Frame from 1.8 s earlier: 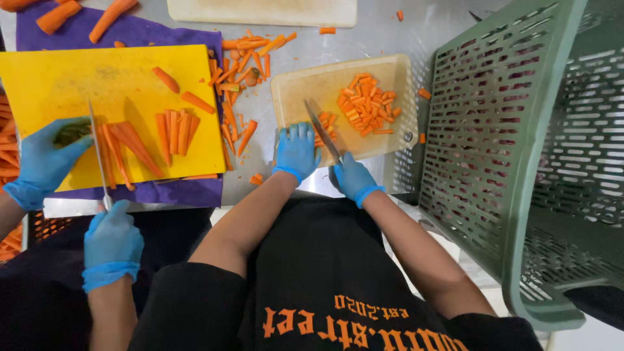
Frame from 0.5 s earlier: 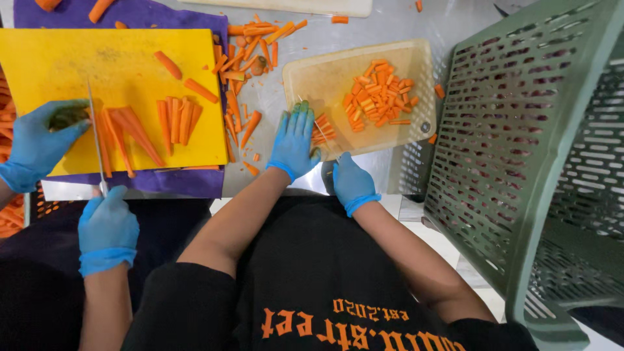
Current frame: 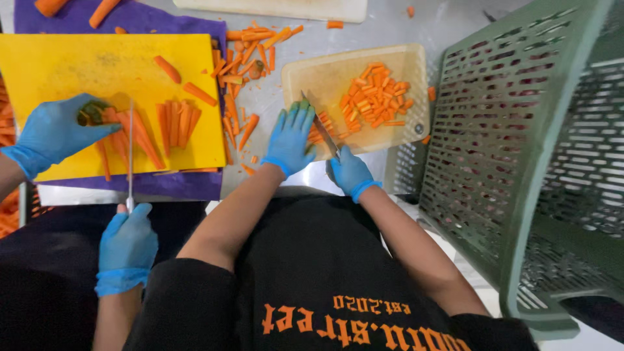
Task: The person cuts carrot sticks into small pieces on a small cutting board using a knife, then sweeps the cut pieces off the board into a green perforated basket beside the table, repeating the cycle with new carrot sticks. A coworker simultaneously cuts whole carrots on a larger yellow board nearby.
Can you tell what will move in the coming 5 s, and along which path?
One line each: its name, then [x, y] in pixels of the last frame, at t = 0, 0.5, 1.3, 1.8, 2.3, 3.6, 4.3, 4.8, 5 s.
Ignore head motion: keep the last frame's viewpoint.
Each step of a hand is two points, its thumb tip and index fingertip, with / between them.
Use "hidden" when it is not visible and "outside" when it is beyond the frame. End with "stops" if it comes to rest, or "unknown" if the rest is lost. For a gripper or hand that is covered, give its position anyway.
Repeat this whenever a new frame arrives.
small kitchen knife: [324, 132] [324, 156] [338, 133] [333, 128] [351, 123] [341, 133] [339, 148] stops
single carrot wedge: [249, 132] [249, 132] [249, 132] [249, 132] [247, 120] [323, 125] [325, 134] stops
left hand: [312, 150]/[309, 110] [298, 133]/[294, 122] [319, 128]/[316, 119] [322, 129]/[316, 118] [259, 128]/[243, 122] [321, 136]/[317, 122] [324, 121]/[318, 119] stops
right hand: [330, 160]/[340, 157] [341, 180]/[345, 170] [351, 157]/[360, 155] [340, 154]/[352, 150] [360, 149]/[370, 149] [349, 161]/[357, 160] [347, 174]/[353, 171] [352, 177]/[355, 168] [349, 173]/[353, 161]

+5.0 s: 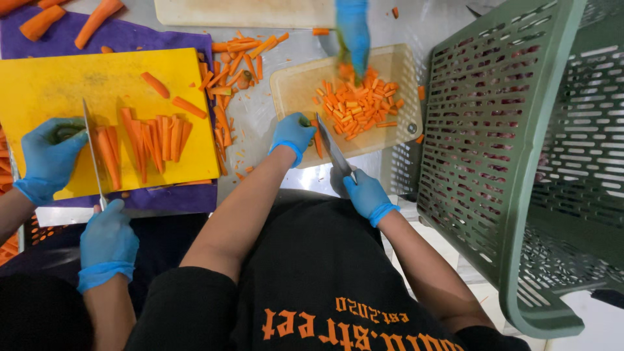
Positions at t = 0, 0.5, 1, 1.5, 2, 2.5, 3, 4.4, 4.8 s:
small kitchen knife: [335, 153] [339, 150] [324, 149] [325, 146] [348, 131] [342, 146] [338, 149] [319, 139] [319, 137]
single carrot wedge: [318, 139] [317, 141] [316, 143] [315, 130] [325, 122] [317, 125] [314, 116] [307, 129] hidden
left hand: [315, 128]/[310, 126] [316, 128]/[313, 130] [317, 129]/[313, 130] [318, 143]/[308, 128] [332, 131]/[313, 122] [311, 131]/[307, 125] [310, 119]/[310, 111] [297, 143]/[295, 136] [296, 141]/[295, 133]
right hand: [344, 176]/[347, 164] [353, 174]/[358, 174] [330, 178]/[339, 172] [328, 170]/[334, 169] [347, 162]/[348, 170] [351, 176]/[358, 173] [349, 178]/[357, 173] [331, 164]/[341, 160] [332, 164]/[340, 158]

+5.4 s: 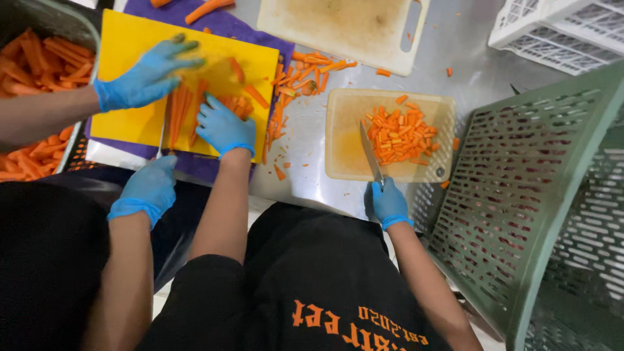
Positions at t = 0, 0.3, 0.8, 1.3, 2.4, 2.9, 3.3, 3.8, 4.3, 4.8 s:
small kitchen knife: [371, 158] [371, 158] [366, 165] [370, 158] [371, 160] [368, 157] [368, 155] [360, 163] [352, 157] [354, 155]
bunch of carrot sticks: [230, 108] [243, 109] [258, 104] [357, 151] [354, 152] [356, 150] [354, 152] [352, 156] stops
left hand: [244, 118]/[210, 99] [246, 113]/[234, 104] [263, 117]/[251, 106] [353, 160]/[352, 144] [346, 140]/[344, 125] [353, 172]/[351, 135] [351, 169]/[344, 138] [351, 168]/[345, 144] stops
right hand: [374, 183]/[383, 183] [373, 184]/[381, 186] [369, 191]/[376, 191] [374, 186]/[383, 186] [376, 185]/[382, 188] [372, 184]/[380, 186] [372, 184]/[379, 186] [364, 190]/[373, 191] [358, 187]/[365, 188] [359, 182]/[368, 182]

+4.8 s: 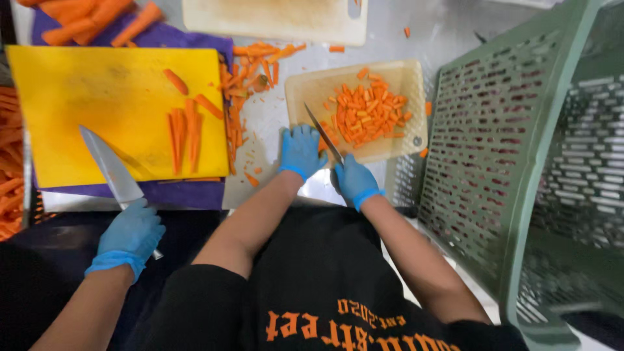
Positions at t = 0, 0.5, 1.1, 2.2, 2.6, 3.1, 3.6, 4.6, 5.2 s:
small kitchen knife: [326, 138] [348, 135] [332, 145] [322, 153] [325, 141] [341, 139] [329, 143] [307, 147] [322, 148]
bunch of carrot sticks: [321, 142] [322, 141] [313, 140] [319, 145] [315, 142] [314, 139] [311, 138] [308, 143] [313, 138]
left hand: [324, 153]/[312, 134] [323, 148]/[313, 130] [313, 154]/[295, 124] [322, 165]/[308, 119] [317, 159]/[300, 116] [317, 149]/[308, 126] [301, 146]/[301, 131] [306, 155]/[301, 143] [286, 135]/[289, 130]
right hand: [336, 165]/[346, 163] [357, 161]/[367, 161] [344, 173]/[353, 171] [330, 177]/[340, 172] [337, 168]/[345, 165] [346, 167]/[352, 163] [338, 174]/[346, 169] [320, 177]/[328, 172] [336, 173]/[339, 173]

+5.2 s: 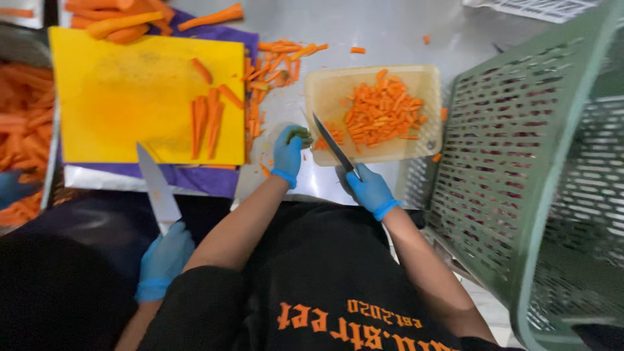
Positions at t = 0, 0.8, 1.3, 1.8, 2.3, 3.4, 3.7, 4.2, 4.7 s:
small kitchen knife: [335, 148] [343, 141] [353, 139] [349, 149] [351, 143] stops
bunch of long tapered carrot strips: [207, 122] [208, 101] [223, 99] [246, 108] [323, 133] [338, 129] [338, 126] [340, 134] [338, 136]
left hand: [301, 133]/[305, 128] [216, 111]/[190, 106] [211, 98]/[202, 93] [243, 115]/[234, 108] [315, 135]/[315, 124] [333, 142]/[330, 115] [335, 135]/[330, 117] [340, 148]/[332, 126] [336, 151]/[325, 118]
right hand: [348, 174]/[351, 174] [354, 167]/[362, 166] [362, 165]/[368, 164] [359, 175]/[366, 170] stops

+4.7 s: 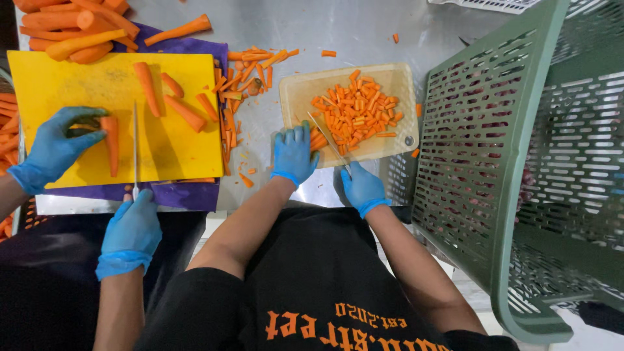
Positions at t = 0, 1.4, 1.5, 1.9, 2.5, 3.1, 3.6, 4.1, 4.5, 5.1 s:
small kitchen knife: [331, 142] [324, 147] [321, 144] [315, 137] [338, 132] [339, 132] [328, 147] [317, 135] [318, 144] [311, 145]
bunch of long tapered carrot strips: [316, 139] [319, 142] [318, 144] [318, 138] [324, 132] [323, 132] [317, 138] [316, 137] [303, 143] [310, 142]
left hand: [316, 154]/[302, 122] [317, 155]/[308, 144] [317, 155]/[308, 145] [316, 154]/[308, 142] [327, 141]/[320, 132] [323, 150]/[314, 134] [315, 152]/[308, 143] [313, 151]/[305, 142] [297, 153]/[288, 141] [303, 156]/[299, 149]
right hand: [342, 173]/[350, 169] [338, 172]/[347, 170] [332, 170]/[340, 168] [325, 171]/[335, 166] [350, 155]/[360, 154] [349, 160]/[359, 159] [335, 167]/[343, 167] [326, 165]/[334, 166] [332, 170]/[341, 167] [325, 172]/[335, 169]

